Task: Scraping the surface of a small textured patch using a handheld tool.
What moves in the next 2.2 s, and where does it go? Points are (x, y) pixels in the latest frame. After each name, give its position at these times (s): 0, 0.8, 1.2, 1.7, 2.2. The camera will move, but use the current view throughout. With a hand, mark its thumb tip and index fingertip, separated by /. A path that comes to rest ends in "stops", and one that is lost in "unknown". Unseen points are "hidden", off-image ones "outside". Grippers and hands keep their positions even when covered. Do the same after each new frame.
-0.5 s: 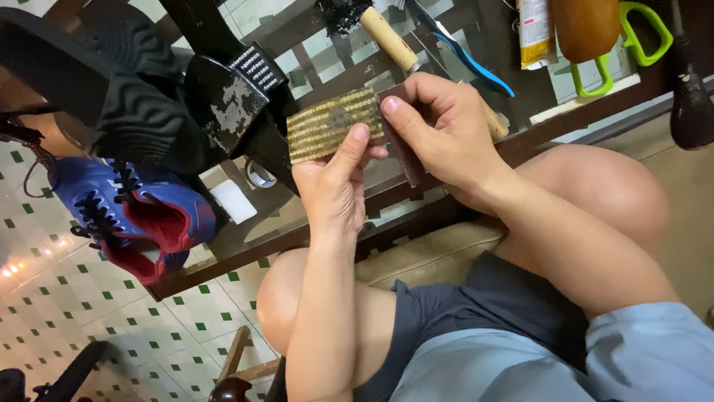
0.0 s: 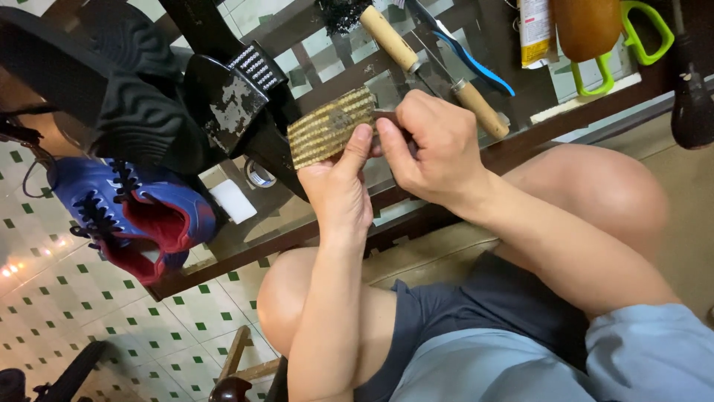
dark brown sandpaper piece: (393, 125) (399, 118) (385, 91) (387, 92) (402, 113)
right hand: (380, 116)/(395, 140) (382, 105)/(405, 134) (380, 91)/(393, 102) (375, 92)/(399, 115) (391, 105)/(400, 131)

